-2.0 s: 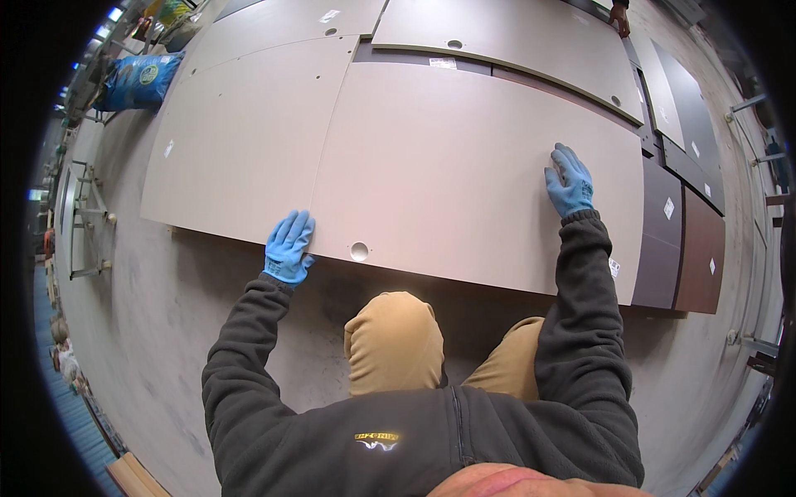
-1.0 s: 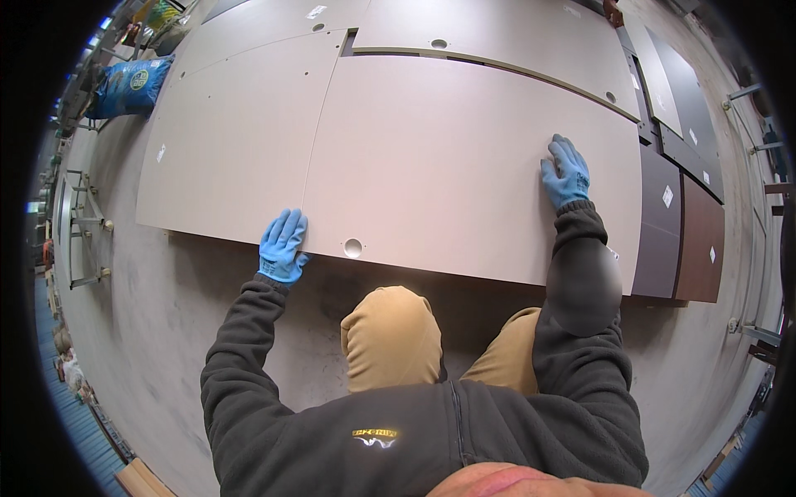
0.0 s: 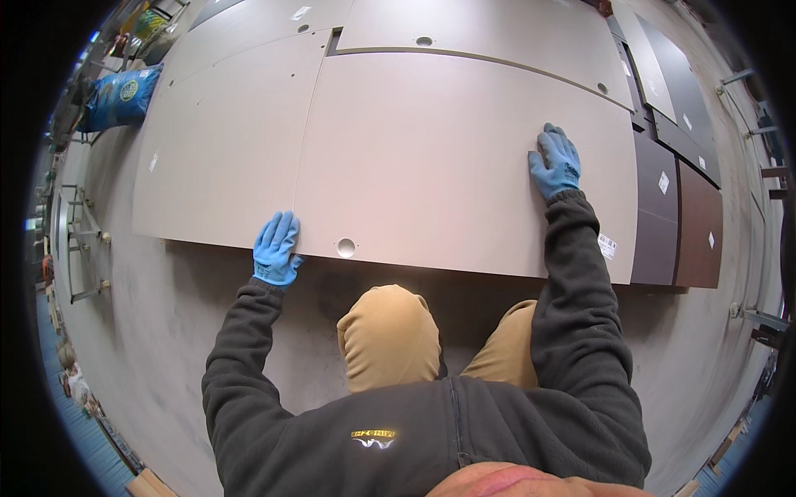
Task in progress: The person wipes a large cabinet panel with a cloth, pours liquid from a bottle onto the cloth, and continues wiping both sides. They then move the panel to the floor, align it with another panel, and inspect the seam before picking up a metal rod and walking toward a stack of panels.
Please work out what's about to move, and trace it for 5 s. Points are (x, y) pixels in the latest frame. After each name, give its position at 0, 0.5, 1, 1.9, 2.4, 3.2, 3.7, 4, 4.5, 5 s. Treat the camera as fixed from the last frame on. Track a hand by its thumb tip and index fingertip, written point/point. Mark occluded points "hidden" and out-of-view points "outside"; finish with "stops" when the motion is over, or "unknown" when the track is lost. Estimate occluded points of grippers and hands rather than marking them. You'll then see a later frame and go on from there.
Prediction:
large beige cabinet panel with two hinge holes: (466, 162) (457, 162) (458, 163) (487, 179) (477, 169) (485, 180) (485, 183) (487, 186) (488, 180) (554, 197)
right hand: (535, 154)/(541, 137) (426, 71)/(428, 50) (409, 84)/(418, 56) (602, 278)/(609, 263) (599, 281)/(609, 261) (596, 281)/(612, 253) (596, 276)/(613, 250) (595, 277)/(614, 249) (597, 282)/(614, 255) (613, 281)/(638, 259)

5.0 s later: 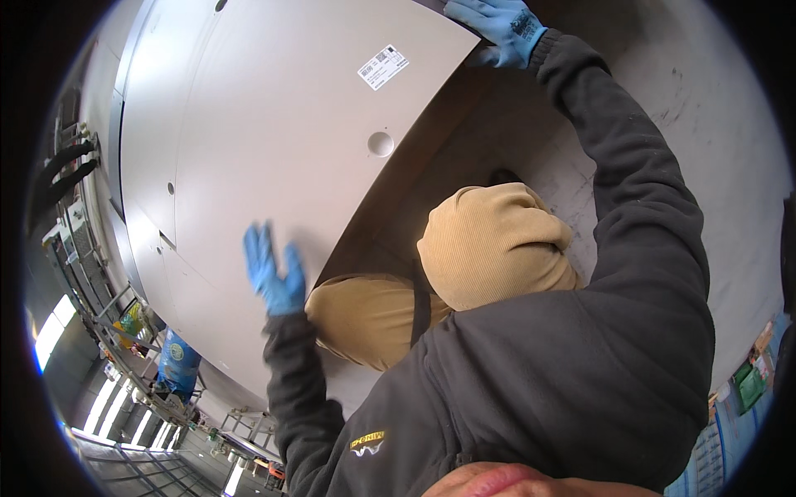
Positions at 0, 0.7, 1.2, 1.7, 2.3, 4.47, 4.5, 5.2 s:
large beige cabinet panel with two hinge holes: (267, 155) (270, 141) (269, 143) (269, 144) (273, 127) (275, 193) (275, 193) (255, 181)
left hand: (291, 253)/(271, 230) (393, 150)/(340, 104) unknown
right hand: (464, 60)/(448, 5) (461, 59)/(441, 7) (460, 56)/(442, 11) (457, 58)/(439, 9) (457, 53)/(431, 8) (378, 159)/(349, 134) stops

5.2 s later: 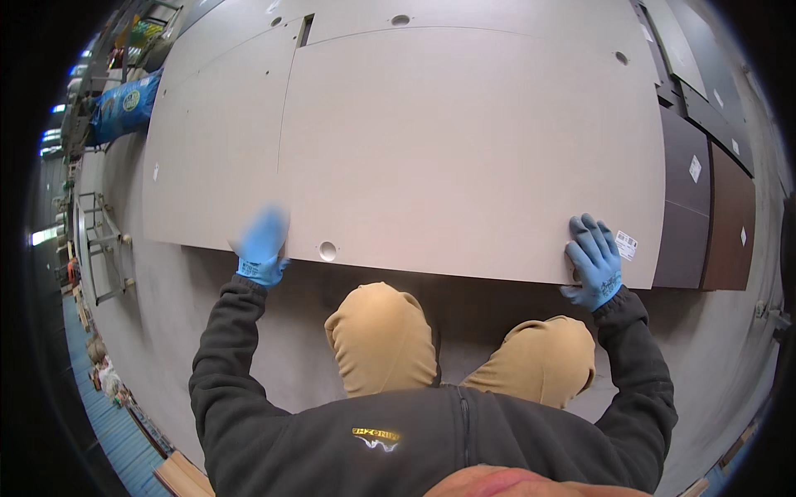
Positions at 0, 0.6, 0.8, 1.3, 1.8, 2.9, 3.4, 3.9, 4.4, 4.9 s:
large beige cabinet panel with two hinge holes: (466, 143) (477, 147) (478, 148) (486, 148) (449, 139) (464, 113) stops
left hand: (283, 258)/(279, 216) (283, 256)/(278, 217) (284, 255)/(278, 219) (286, 264)/(280, 227) (293, 260)/(287, 226) (282, 429)/(283, 407) (235, 464)/(244, 456) (170, 441)/(178, 436) (97, 355)/(102, 347) (112, 359)/(118, 359)
right hand: (561, 277)/(575, 245) (562, 281)/(574, 243) (563, 284)/(573, 246) (564, 282)/(569, 255) (419, 277)/(419, 218) (480, 485)/(511, 466) outside/(301, 495) outside/(332, 493) (126, 334)/(141, 329) (78, 252)/(85, 244)

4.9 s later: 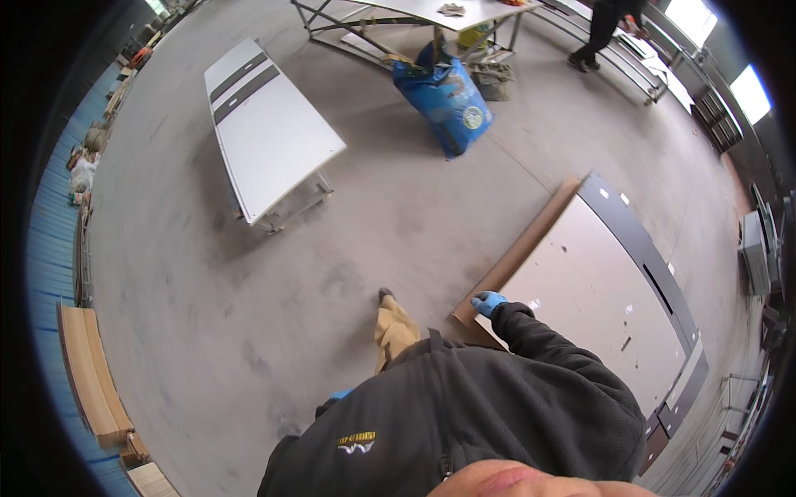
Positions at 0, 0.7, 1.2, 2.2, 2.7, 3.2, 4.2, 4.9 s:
left hand: (359, 384)/(356, 382) (338, 163)/(336, 166) (387, 89)/(385, 92) (368, 99)/(360, 103) (409, 77)/(409, 82) (407, 29)/(407, 30) outside outside
right hand: (471, 301)/(476, 298) (445, 178)/(448, 188) (437, 170)/(438, 183) (437, 95)/(438, 105) (425, 194)/(425, 209) (457, 53)/(462, 55) (444, 7)/(455, 5) (444, 5)/(454, 3)

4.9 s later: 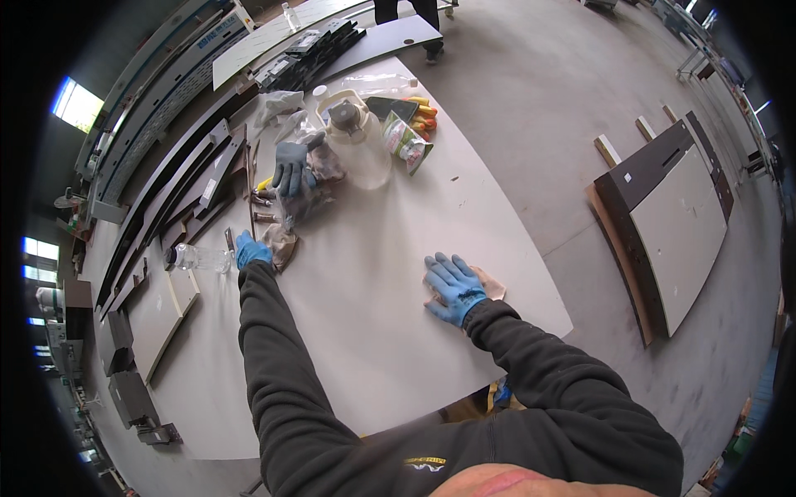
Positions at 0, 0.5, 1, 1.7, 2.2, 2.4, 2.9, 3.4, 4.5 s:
green tape measure with extended metal blade: (250, 205) (261, 228) (251, 220) (365, 292) (703, 317) (708, 323) (723, 369) (741, 356) (764, 282)
left hand: (256, 240)/(248, 234) (276, 263)/(264, 250) (274, 273)/(257, 266) (454, 353)/(428, 344) (675, 367)/(677, 358) (677, 375)/(676, 365) (708, 382)/(704, 388) (731, 371)/(728, 375) (755, 293)/(752, 295)
right hand: (431, 303)/(430, 277) (436, 297)/(432, 272) (437, 293)/(432, 271) (534, 377)/(544, 342) (686, 354)/(676, 350) (686, 357)/(673, 358) (703, 380)/(698, 376) (731, 362)/(726, 359) (766, 276)/(764, 275)

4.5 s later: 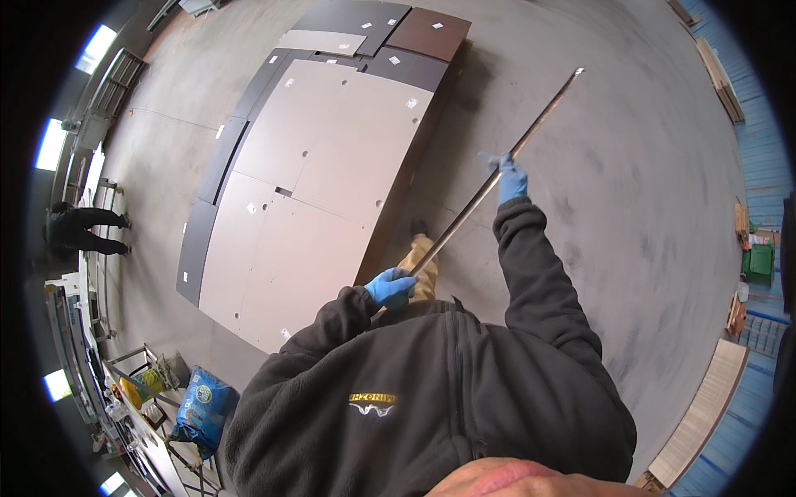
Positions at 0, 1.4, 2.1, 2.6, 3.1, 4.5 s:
green tape measure with extended metal blade: (485, 189) (425, 65) (418, 84) (415, 94) (415, 92) (417, 78)
left hand: (411, 278)/(414, 282) (402, 113)/(404, 115) (395, 126)/(397, 128) (391, 132)/(393, 135) (392, 129)/(394, 133) (396, 119)/(399, 120)
right hand: (505, 154)/(490, 162) (492, 145)/(496, 153) (488, 141)/(492, 149) stops

